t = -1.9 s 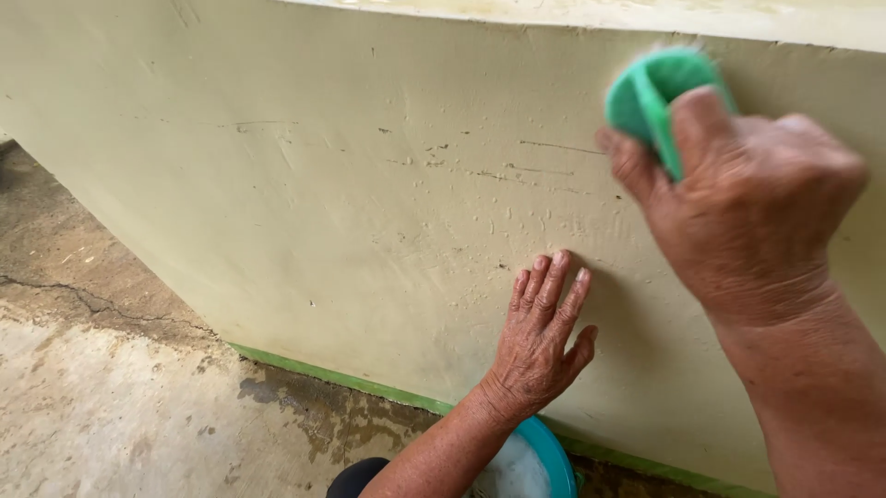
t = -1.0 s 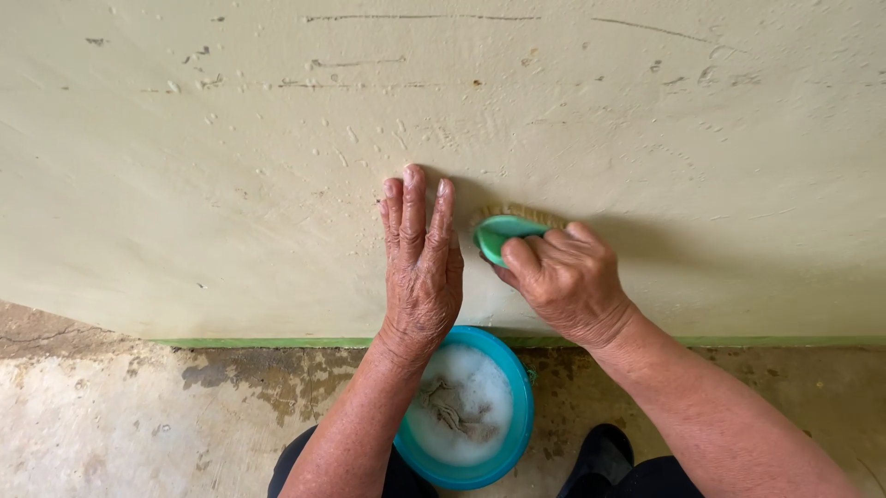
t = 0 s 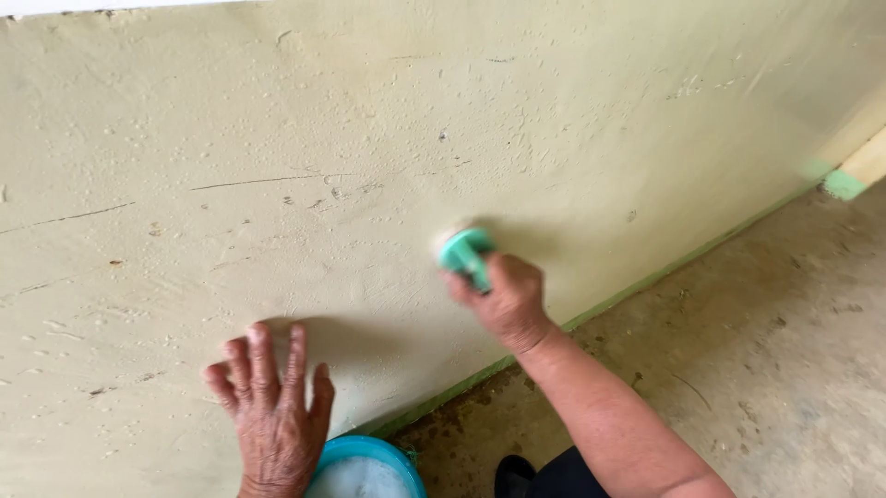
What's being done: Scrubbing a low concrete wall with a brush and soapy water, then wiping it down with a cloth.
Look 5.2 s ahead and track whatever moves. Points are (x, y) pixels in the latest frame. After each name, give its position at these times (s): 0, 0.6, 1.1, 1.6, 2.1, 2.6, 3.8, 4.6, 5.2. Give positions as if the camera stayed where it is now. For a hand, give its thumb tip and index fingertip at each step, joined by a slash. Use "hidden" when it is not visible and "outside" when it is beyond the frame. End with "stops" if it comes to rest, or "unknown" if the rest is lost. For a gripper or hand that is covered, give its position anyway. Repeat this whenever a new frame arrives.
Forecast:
green scrub brush: (465, 252) (605, 184) (656, 135) (732, 69) (605, 225) (578, 242) (340, 316) (210, 214) (464, 192)
left hand: (315, 367)/(285, 327) (362, 370)/(355, 328) (363, 370)/(355, 330) (364, 371)/(360, 331) (361, 365)/(360, 324) (359, 368)/(362, 326) (331, 373)/(311, 324) (239, 370)/(142, 350) (398, 279)/(384, 220)
right hand: (448, 268)/(472, 271) (567, 194)/(588, 198) (638, 128)/(661, 138) (695, 75)/(725, 85) (591, 220)/(608, 218) (542, 249)/(556, 250) (331, 333)/(352, 320) (186, 298)/(211, 260) (412, 224)/(431, 206)

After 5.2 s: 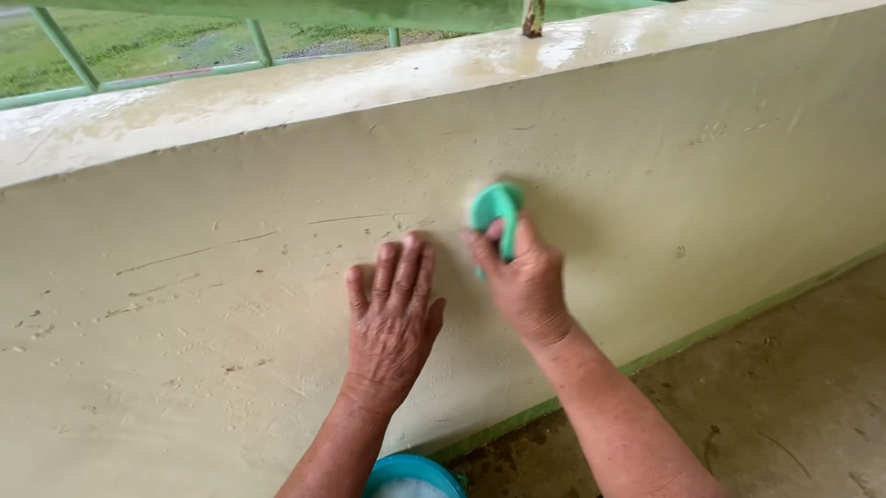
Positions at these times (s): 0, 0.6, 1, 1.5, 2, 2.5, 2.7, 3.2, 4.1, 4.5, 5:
green scrub brush: (496, 217) (694, 151) (691, 117) (734, 61) (717, 101) (618, 244) (584, 252) (589, 260) (486, 300) (464, 316) (413, 374)
left hand: (441, 300)/(425, 246) (565, 217)/(602, 161) (603, 202)/(651, 143) (601, 207)/(647, 149) (590, 222)/(630, 166) (522, 329)/(545, 286) (520, 335)/(542, 292) (517, 335)/(540, 297) (458, 390)/(463, 336) (425, 414)/(422, 363) (367, 408)/(371, 361)
right hand: (448, 248)/(466, 231) (651, 152)/(672, 160) (694, 113)/(720, 118) (701, 62)/(727, 66) (684, 92)/(707, 99) (584, 245)/(595, 251) (566, 265)/(577, 254) (585, 255)/(597, 247) (486, 306)/(492, 287) (435, 348)/(445, 333) (403, 385)/(412, 367)

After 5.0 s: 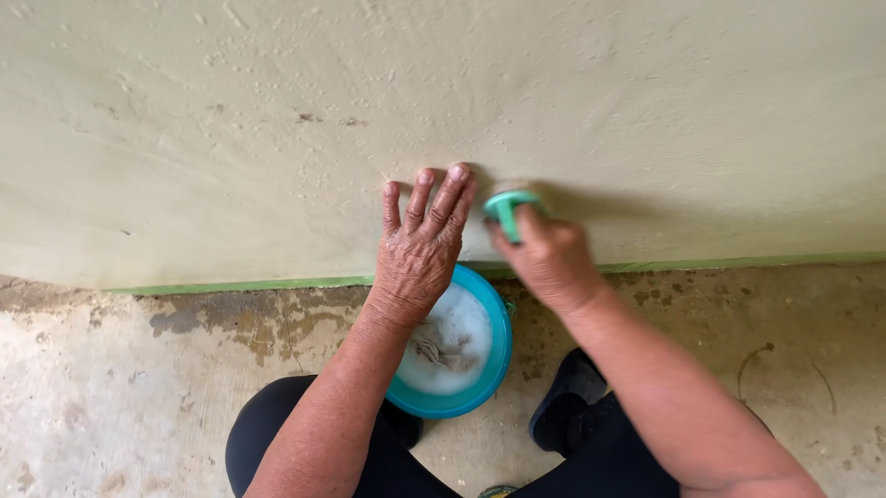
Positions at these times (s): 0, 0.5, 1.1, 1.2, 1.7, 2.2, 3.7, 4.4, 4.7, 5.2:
green scrub brush: (512, 208) (509, 232) (494, 255) (477, 283) (448, 269) (449, 290) hidden hidden hidden hidden
beige cleaning cloth: (440, 349) (440, 349) (440, 349) (440, 349) (440, 349) (422, 342) (396, 308) (380, 301) (395, 293) (401, 308)
left hand: (448, 224)/(469, 176) (454, 233)/(475, 187) (481, 243)/(496, 221) (475, 260)/(487, 240) (424, 289)/(422, 277) (417, 338)/(408, 328) (420, 320)/(410, 299) (352, 295)/(354, 274) (382, 320)/(385, 284) (405, 295)/(390, 288)
right hand: (496, 216)/(515, 200) (497, 234)/(505, 226) (475, 263)/(487, 250) (457, 277)/(470, 260) (439, 301)/(446, 285) (442, 322)/(443, 285) (384, 331)/(359, 331) (411, 294)/(402, 276) (413, 278)/(401, 263) (430, 276)/(419, 269)

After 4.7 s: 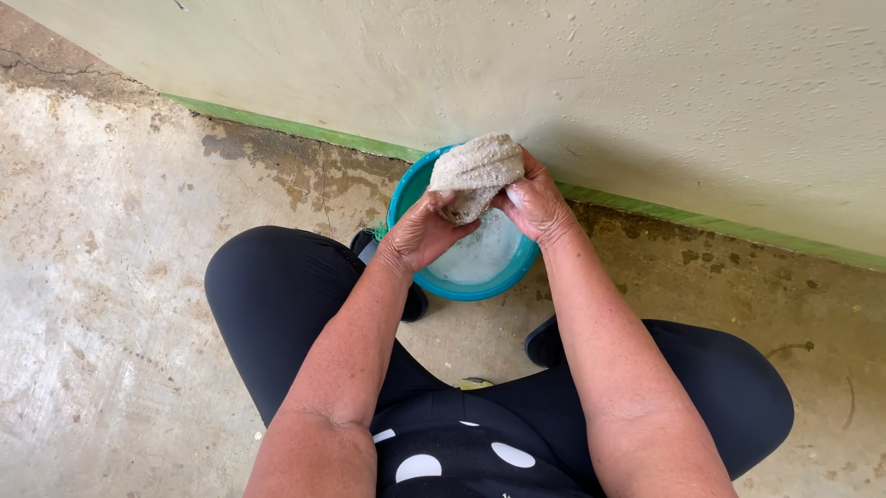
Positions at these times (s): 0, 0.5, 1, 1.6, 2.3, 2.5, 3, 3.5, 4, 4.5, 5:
beige cleaning cloth: (475, 173) (479, 190) (484, 206) (478, 189) (488, 184) (479, 190) (487, 184) (460, 162) (481, 120) (498, 192) (526, 171)
left hand: (453, 197)/(459, 170) (481, 182)/(465, 174) (480, 191)/(452, 176) (456, 176)/(458, 161) (436, 157)/(472, 156) (461, 169)/(466, 164) (500, 177)/(492, 158) (442, 155)/(436, 149) (509, 170)/(529, 147) (525, 218)/(538, 229) (495, 217)/(527, 204)
right hand: (493, 169)/(487, 148) (513, 170)/(497, 166) (490, 172)/(483, 184) (477, 168)/(482, 160) (496, 157)/(494, 144) (498, 152)/(500, 142) (497, 166)/(488, 168) (468, 164)/(474, 153) (436, 212)/(414, 193) (417, 259)/(410, 249) (406, 253)/(398, 250)

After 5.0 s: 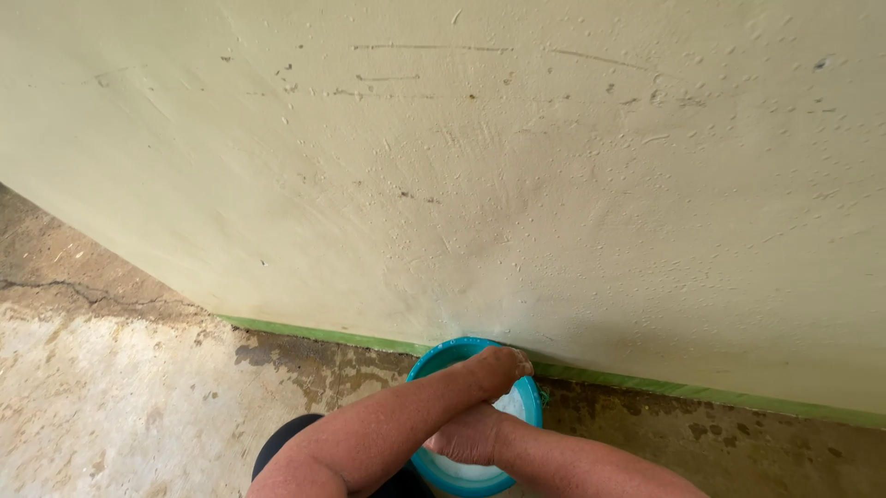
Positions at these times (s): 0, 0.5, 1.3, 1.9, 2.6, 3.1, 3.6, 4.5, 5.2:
beige cleaning cloth: (506, 369) (517, 350) (580, 288) (659, 330) (691, 293) (728, 316) (694, 214) outside (389, 79)
left hand: (502, 383)/(530, 369) (517, 330)/(524, 336) (494, 256)/(505, 256) (635, 334)/(618, 298) (670, 275)/(677, 235) (661, 264)/(671, 231) (662, 185)/(680, 156) outside (365, 157)/(305, 110)
right hand: (419, 433)/(410, 429) (531, 303)/(536, 281) (638, 276)/(641, 272) (673, 309)/(676, 287) (709, 300)/(724, 285) (771, 293)/(776, 266) (739, 228)/(773, 205) outside (420, 150)/(399, 86)

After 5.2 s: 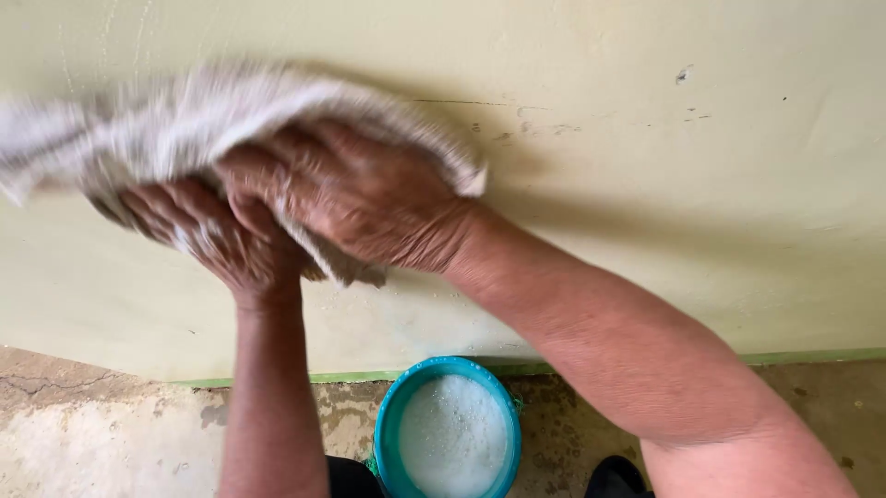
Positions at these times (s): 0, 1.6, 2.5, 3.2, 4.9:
beige cleaning cloth: (242, 138) outside (657, 345) outside (459, 235)
left hand: (257, 207)/(177, 181) outside (615, 363)/(627, 352) (791, 280)/outside (464, 231)/(476, 203)
right hand: (278, 202)/(235, 152) outside (648, 311)/(721, 321) (757, 246)/(830, 258) (499, 271)/(498, 260)

